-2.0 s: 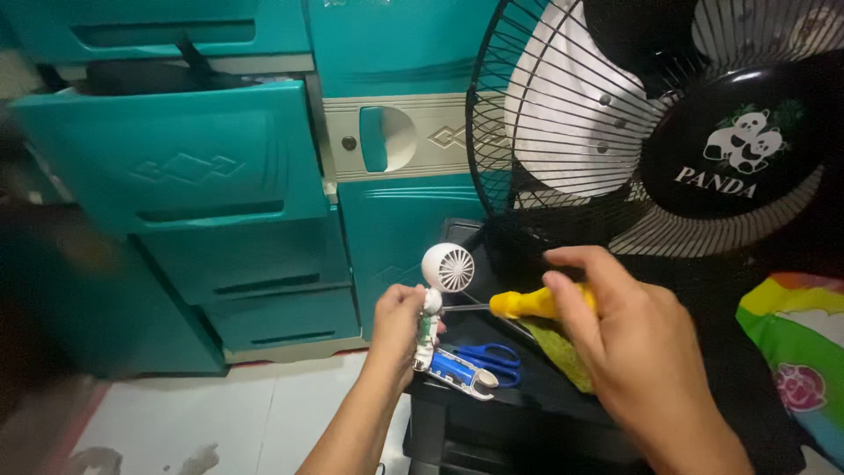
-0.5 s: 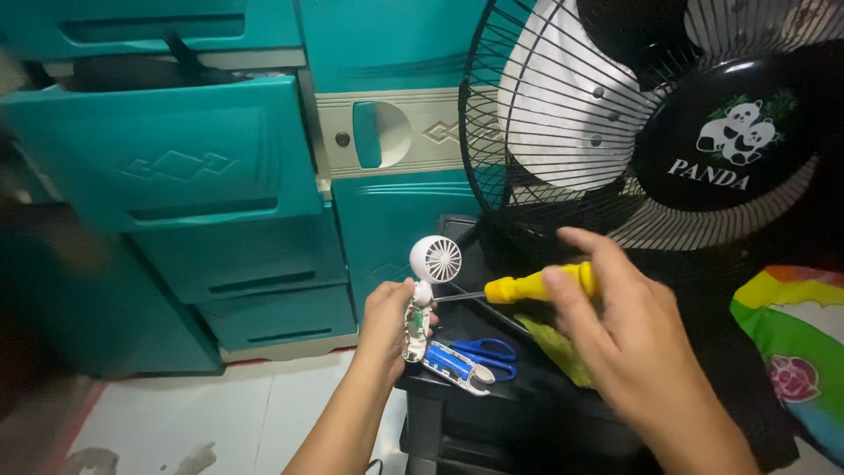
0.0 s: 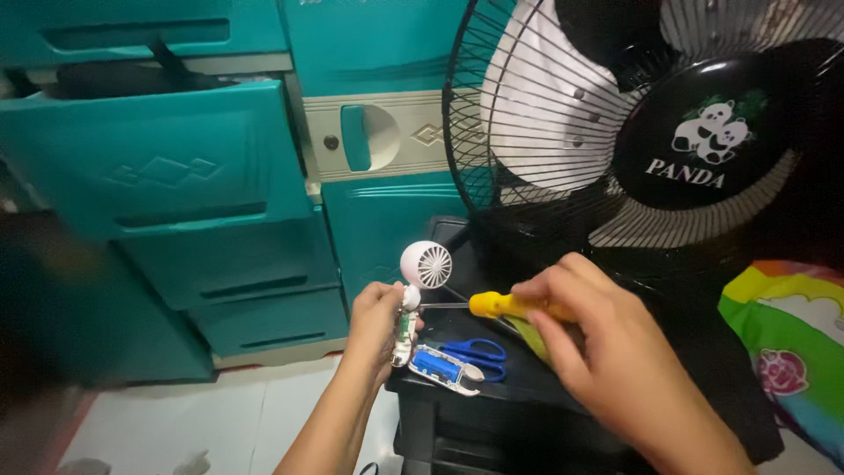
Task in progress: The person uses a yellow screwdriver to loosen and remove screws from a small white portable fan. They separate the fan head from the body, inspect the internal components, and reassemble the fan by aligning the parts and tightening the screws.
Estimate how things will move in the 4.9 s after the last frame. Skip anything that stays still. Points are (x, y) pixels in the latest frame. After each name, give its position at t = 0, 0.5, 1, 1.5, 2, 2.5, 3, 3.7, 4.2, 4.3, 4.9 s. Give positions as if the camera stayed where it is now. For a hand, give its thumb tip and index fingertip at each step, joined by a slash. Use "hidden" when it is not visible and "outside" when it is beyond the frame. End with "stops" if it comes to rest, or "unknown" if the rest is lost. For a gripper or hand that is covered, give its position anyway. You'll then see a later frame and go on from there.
left hand: (400, 284)/(406, 296) (391, 282)/(401, 291) (390, 281)/(400, 292) (394, 285)/(400, 293) (391, 283)/(398, 292) (399, 286)/(402, 292) (382, 280)/(396, 288) (384, 281)/(396, 290) (397, 282)/(406, 292) stops
right hand: (528, 316)/(523, 297) (540, 285)/(548, 286) (532, 284)/(546, 269) (484, 320)/(484, 265) (520, 318)/(501, 253) (512, 287)/(521, 258) (517, 305)/(536, 308) (505, 306)/(528, 289) (494, 319)/(495, 278) (495, 312)/(510, 276) (542, 284)/(558, 255)

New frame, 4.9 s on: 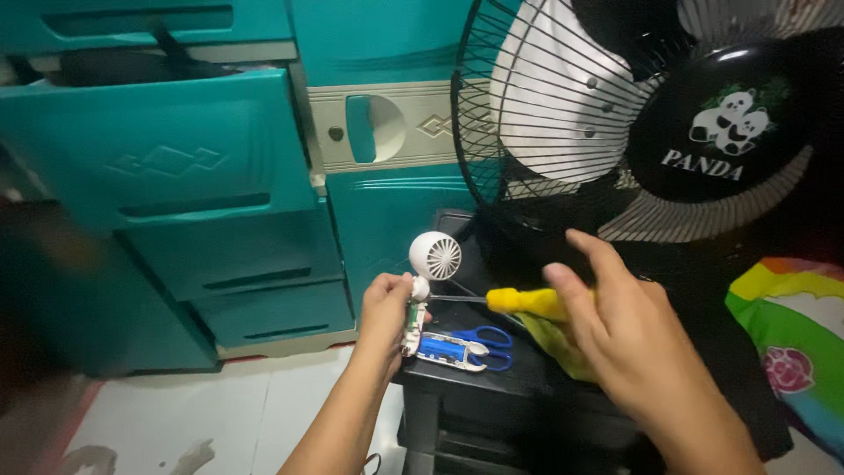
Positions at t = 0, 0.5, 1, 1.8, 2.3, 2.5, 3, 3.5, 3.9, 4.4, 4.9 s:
small white portable fan: (419, 294) (416, 293) (420, 294) (416, 296) (413, 293) (412, 292) (422, 280) (447, 287) (399, 283) (405, 285) (409, 286)
yellow screwdriver: (520, 302) (505, 306) (508, 303) (512, 295) (513, 303) (520, 294) (541, 301) (542, 311) (532, 303) (520, 292) (520, 293)
left hand: (410, 273)/(415, 284) (403, 272)/(410, 284) (407, 275)/(417, 285) (403, 276)/(414, 285) (397, 275)/(410, 285) (395, 273)/(409, 283) (423, 275)/(416, 269) (447, 292)/(442, 272) (380, 269)/(401, 273) (388, 272)/(411, 278) (395, 278)/(413, 281)
right hand: (560, 276)/(576, 248) (518, 320)/(531, 277) (527, 282)/(542, 289) (529, 302)/(534, 249) (538, 310)/(543, 294) (547, 312)/(546, 277) (560, 311)/(578, 292) (558, 317)/(571, 290) (567, 289)/(562, 304) (556, 291)/(554, 292) (550, 293)/(551, 290)

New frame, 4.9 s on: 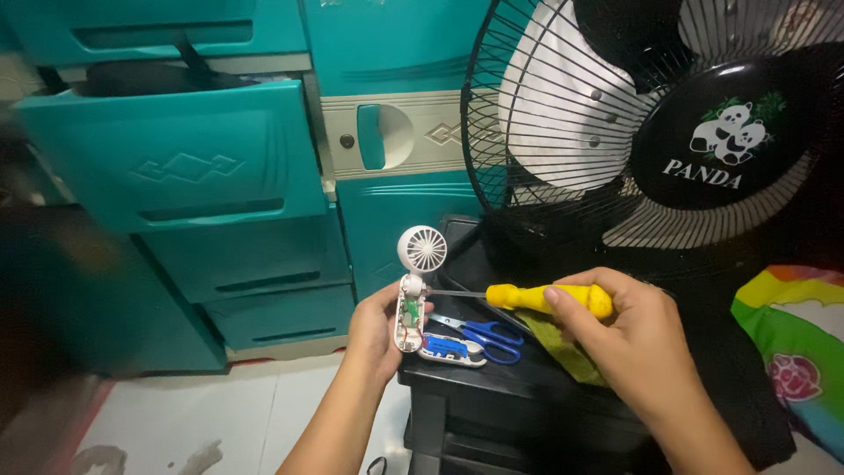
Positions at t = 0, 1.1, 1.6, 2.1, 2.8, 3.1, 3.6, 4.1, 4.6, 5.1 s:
yellow screwdriver: (522, 297) (522, 295) (522, 295) (523, 297) (512, 303) (507, 297) (506, 292) (501, 297) (506, 289) (505, 290)
left hand: (400, 282)/(418, 285) (399, 282)/(419, 287) (399, 284)/(420, 287) (399, 283)/(421, 287) (407, 289)/(426, 294) stops
right hand: (552, 297)/(553, 295) (548, 294)/(555, 291) (556, 296)/(557, 291) (549, 293)/(556, 293) (521, 310)/(523, 277) (522, 272)/(533, 269) (519, 295)/(529, 255) (510, 269)/(517, 260) (529, 270)/(546, 234) (527, 269)/(553, 241)

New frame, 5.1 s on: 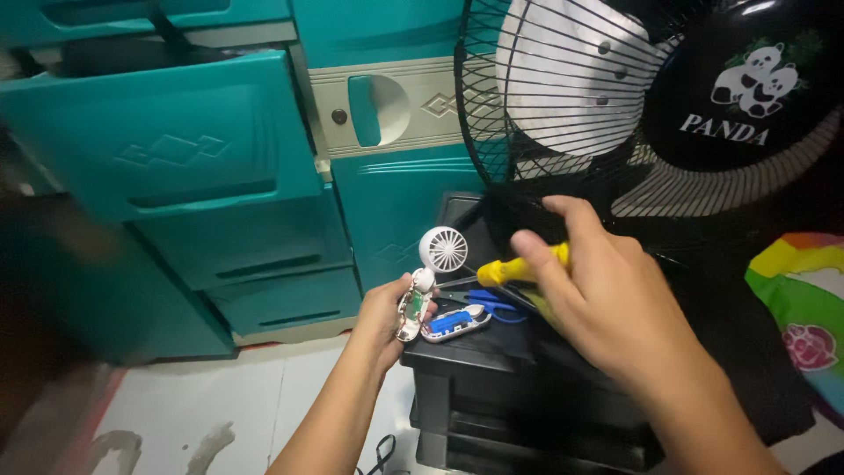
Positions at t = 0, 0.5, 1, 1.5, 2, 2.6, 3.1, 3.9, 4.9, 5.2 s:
small white portable fan: (422, 285) (423, 284) (421, 283) (420, 284) (418, 284) (419, 283) (419, 279) (444, 269) (426, 282) (427, 283)
yellow screwdriver: (509, 270) (513, 270) (501, 276) (505, 277) (509, 275) (515, 278) (518, 283) (548, 291) (537, 273) (533, 275)
left hand: (406, 275)/(428, 281) (408, 274)/(429, 280) (405, 274)/(427, 280) (405, 275)/(424, 282) (405, 273)/(424, 279) (405, 273)/(425, 279) (407, 271)/(423, 276) (441, 274)/(435, 256) (412, 273)/(432, 269) (414, 272)/(433, 270)
right hand: (532, 247)/(560, 216) (530, 251)/(561, 208) (517, 296)/(515, 234) (515, 255)/(532, 262) (510, 277)/(531, 216) (541, 270)/(568, 240) (541, 310)/(536, 264) (566, 304)/(566, 269) (564, 257)/(570, 266) (556, 260)/(560, 265)

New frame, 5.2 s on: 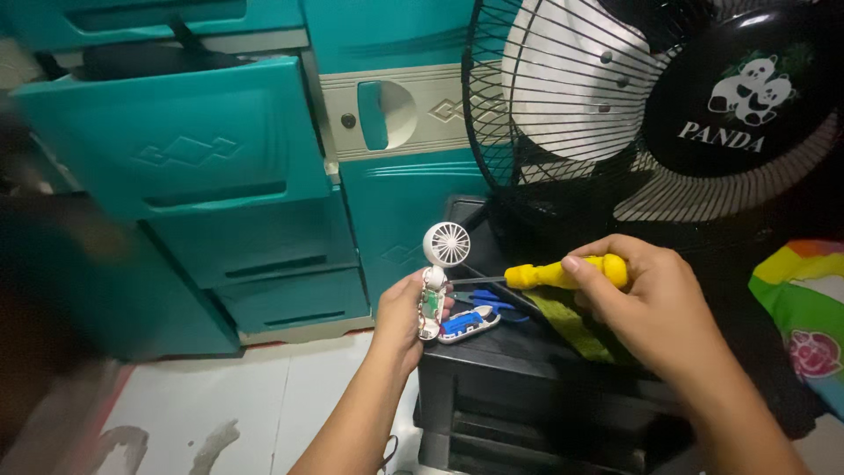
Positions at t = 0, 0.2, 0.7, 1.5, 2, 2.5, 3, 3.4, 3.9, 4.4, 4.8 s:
right hand: (564, 260)/(568, 265) (563, 262)/(569, 265) (563, 263)/(570, 267) (560, 270)/(563, 269) (554, 276)/(552, 231) (532, 277)/(545, 233) (560, 267)/(587, 246) (562, 254)/(574, 262) (550, 262)/(561, 267) (550, 268)/(563, 274) (544, 269)/(557, 271)

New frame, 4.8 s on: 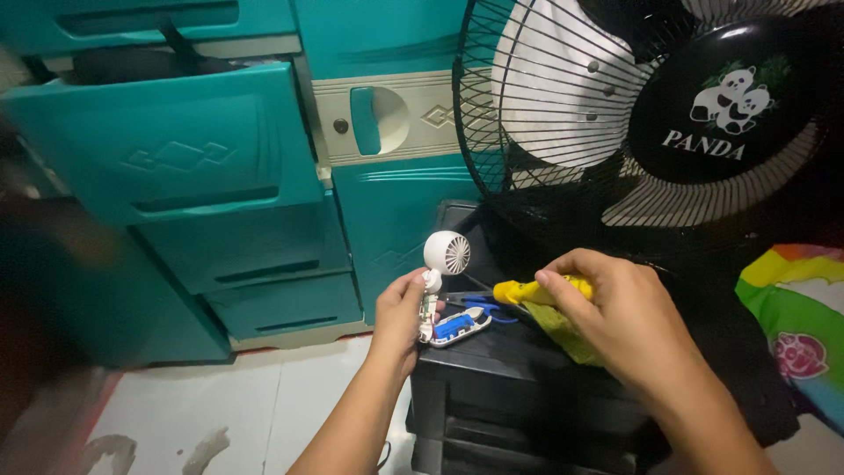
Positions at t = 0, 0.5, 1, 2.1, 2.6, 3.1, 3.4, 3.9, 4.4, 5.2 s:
yellow screwdriver: (524, 292) (521, 291) (533, 290) (535, 278) (532, 282) (520, 276) (512, 280) (510, 281) (511, 274) (524, 288)
left hand: (422, 277)/(430, 270) (423, 277)/(432, 272) (415, 279)/(428, 270) (413, 278)/(432, 270) (418, 278)/(433, 270) (413, 279)/(431, 274) (414, 277)/(430, 272) (413, 279)/(430, 269) (415, 283)/(434, 272) (422, 260)/(433, 291)
right hand: (535, 274)/(549, 277) (532, 277)/(544, 279) (547, 272)/(560, 274) (555, 275)/(560, 260) (553, 277)/(556, 260) (542, 289)/(536, 264) (531, 295)/(529, 269) (526, 270)/(548, 243) (513, 285)/(529, 223) (537, 296)/(545, 273)

